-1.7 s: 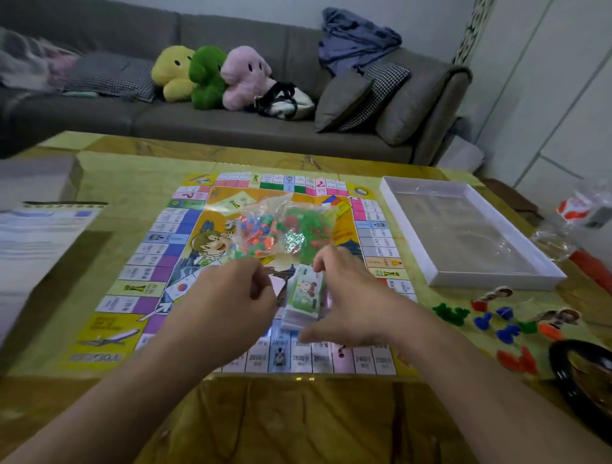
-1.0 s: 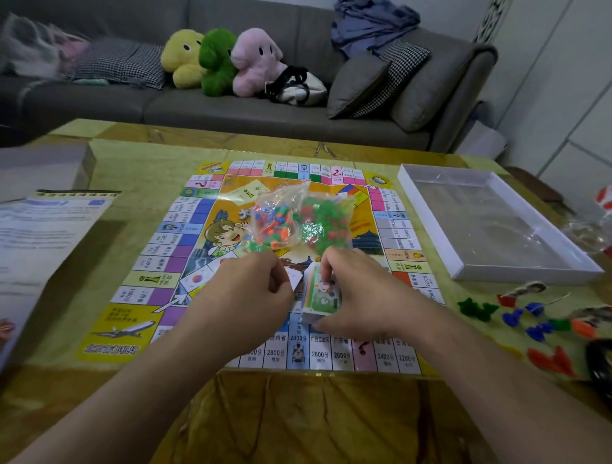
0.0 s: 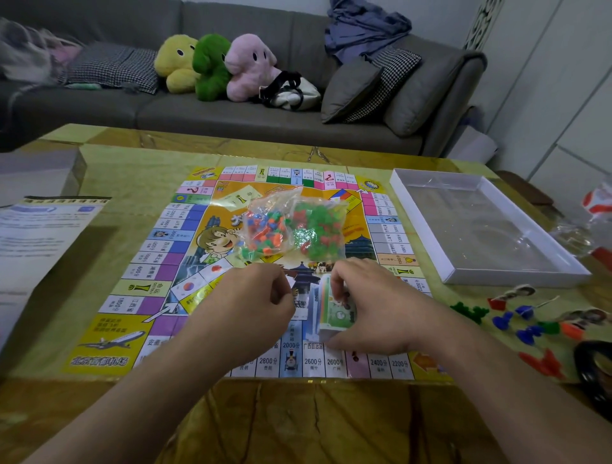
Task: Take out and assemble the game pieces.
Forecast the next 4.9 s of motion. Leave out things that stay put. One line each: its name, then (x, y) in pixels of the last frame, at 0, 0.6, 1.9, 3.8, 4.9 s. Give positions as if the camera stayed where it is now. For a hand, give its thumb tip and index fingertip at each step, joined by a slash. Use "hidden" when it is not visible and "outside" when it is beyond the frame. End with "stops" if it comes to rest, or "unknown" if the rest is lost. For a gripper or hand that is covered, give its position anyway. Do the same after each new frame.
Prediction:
stack of play money: (336, 306) (359, 312) stops
clear zip bag with red seal: (267, 226) (265, 224) (335, 301) (326, 268) (425, 229)
bunch of small multicolored plastic pieces: (264, 234) (265, 235) (326, 298) (373, 278) (416, 243)
left hand: (290, 290)/(291, 298) (262, 267)/(268, 277) (315, 299)/(317, 274) (280, 222)/(294, 212) (326, 266)/(334, 264)
right hand: (324, 345)/(339, 302) (294, 264)/(271, 221) (385, 286)/(387, 302) (381, 273)/(361, 273) (454, 192)/(454, 195)

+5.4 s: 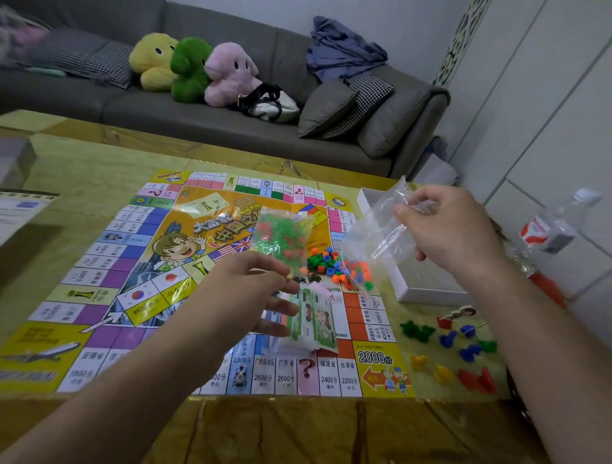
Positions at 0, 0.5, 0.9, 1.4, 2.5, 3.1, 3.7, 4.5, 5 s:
clear zip bag with red seal: (380, 237) (385, 232) (394, 228) (439, 338) outside (458, 246) (371, 241) (390, 240) (388, 238)
left hand: (277, 278)/(288, 274) (285, 282)/(294, 279) (296, 284)/(300, 284) (383, 323)/(381, 320) (386, 362)/(404, 376) (372, 338)/(381, 347) (341, 306)/(354, 311) (337, 306)/(349, 313) (378, 284)/(364, 246)
right hand: (403, 201)/(406, 202) (402, 196)/(403, 196) (422, 187)/(423, 196) (470, 341)/(468, 346) outside (502, 225)/(497, 232) (388, 198)/(399, 222) (406, 199)/(414, 216) (400, 184)/(409, 213)

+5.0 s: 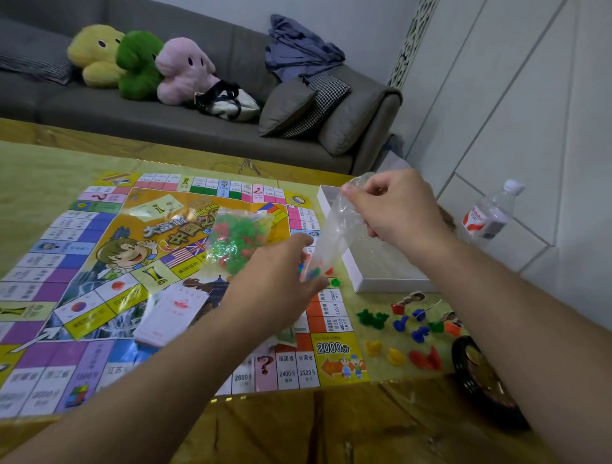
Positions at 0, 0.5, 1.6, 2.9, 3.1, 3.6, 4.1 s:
clear zip bag with red seal: (335, 232) (338, 222) (537, 341) (489, 312) stops
small blue plastic piece: hidden hidden hidden (324, 282) (330, 270) (319, 291) (319, 291)
small orange plastic piece: hidden hidden hidden hidden hidden (336, 279) (338, 296)
left hand: (330, 277)/(317, 242) (324, 247)/(310, 257) (366, 296)/(374, 286) (260, 302)/(268, 307) (258, 308)/(270, 312) (262, 313)/(278, 315) (261, 311)/(278, 312)
right hand: (346, 180)/(356, 208) (351, 176)/(361, 204) (576, 371)/(568, 375) (333, 281)/(325, 276) (333, 272)/(331, 269) (331, 282)/(333, 276) (337, 277)/(335, 266)

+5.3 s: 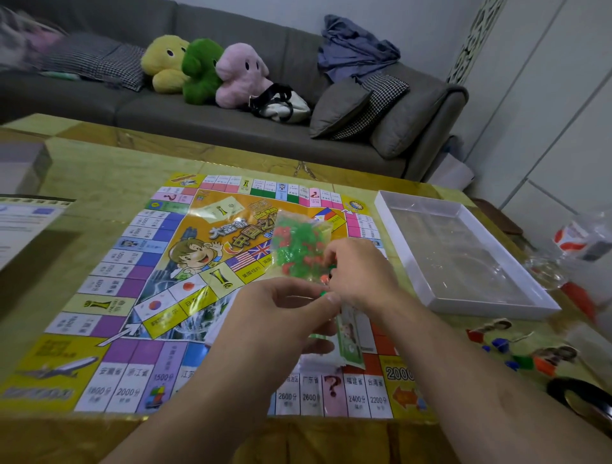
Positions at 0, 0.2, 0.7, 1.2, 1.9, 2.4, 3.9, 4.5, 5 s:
small green plastic piece: hidden hidden (347, 314) (349, 314) (357, 323) (366, 328) hidden hidden hidden
small green plastic piece: hidden (337, 257) (362, 315) (359, 317) (365, 323) (373, 328) (340, 318) (339, 318) hidden
small green plastic piece: hidden hidden hidden hidden hidden hidden (358, 289) (363, 285) (372, 300)
left hand: (338, 298)/(335, 300) (334, 299)/(330, 299) (352, 332)/(356, 306) (341, 321)/(354, 310) (355, 332)/(363, 317) (365, 341)/(374, 334) (335, 316)/(341, 320) (333, 313)/(338, 320) (330, 314)/(338, 307)
right hand: (335, 274)/(329, 269) (345, 262)/(335, 258) (360, 325)/(355, 302) (355, 327)/(353, 303) (358, 329)/(366, 312) (358, 341)/(375, 320) (368, 283)/(352, 280) (362, 284)/(353, 280) (369, 310)/(371, 300)

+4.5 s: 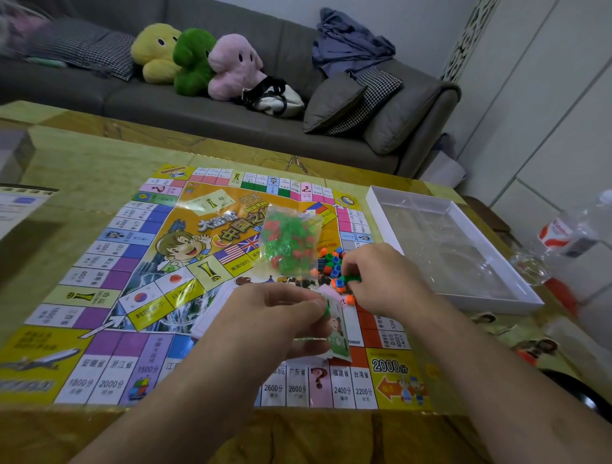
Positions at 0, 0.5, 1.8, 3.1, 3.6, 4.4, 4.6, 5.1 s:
small green plastic piece: (326, 309) hidden (346, 312) (355, 313) (350, 316) (351, 311) stops
small green plastic piece: (352, 278) (360, 292) (354, 304) (359, 302) (354, 305) (360, 315) (364, 303) (358, 299)
left hand: (320, 305)/(325, 312) (317, 306)/(325, 299) (350, 306)/(368, 310) (357, 308)/(367, 324) (354, 310)/(361, 327) (357, 325)/(360, 336) (360, 315)/(370, 327) (337, 305)/(340, 282)
right hand: (352, 278)/(342, 273) (356, 302)/(358, 292) (355, 315)/(353, 298) (361, 312)/(369, 309) (358, 311)/(363, 312) (356, 326)/(371, 327) (359, 316)/(376, 312) (364, 304)/(365, 294)

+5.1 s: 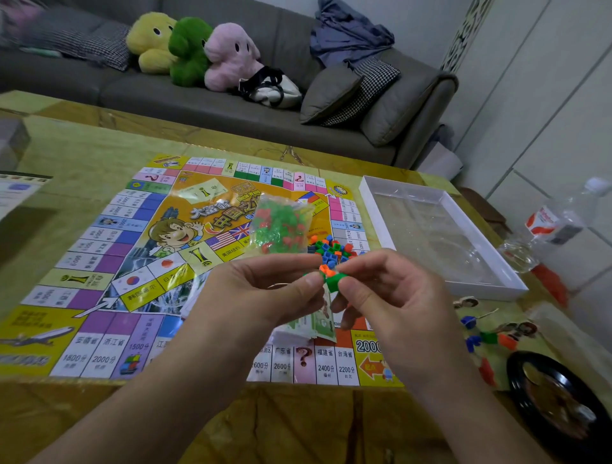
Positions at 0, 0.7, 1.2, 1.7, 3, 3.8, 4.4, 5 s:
small green plastic piece: hidden (315, 281) (286, 329) (280, 321) hidden (278, 317) stops
small green plastic piece: (332, 286) (328, 283) (292, 318) (285, 309) hidden (282, 306) stops
small green plastic piece: (338, 279) (340, 284) (298, 308) (289, 298) hidden (287, 296) stops
small green plastic piece: hidden hidden hidden (347, 247) (322, 293) (295, 289) stops
left hand: (315, 284)/(320, 263) (326, 292)/(327, 268) (306, 304)/(321, 310) (299, 291)/(314, 303) (311, 302)/(323, 297) (300, 283)/(306, 286) stops
right hand: (343, 284)/(344, 274) (340, 291)/(345, 283) (375, 262)/(367, 260) (347, 255)/(349, 254) (318, 299)/(324, 291) (353, 251)/(344, 246) (338, 243)/(327, 243) (339, 237)/(331, 233)

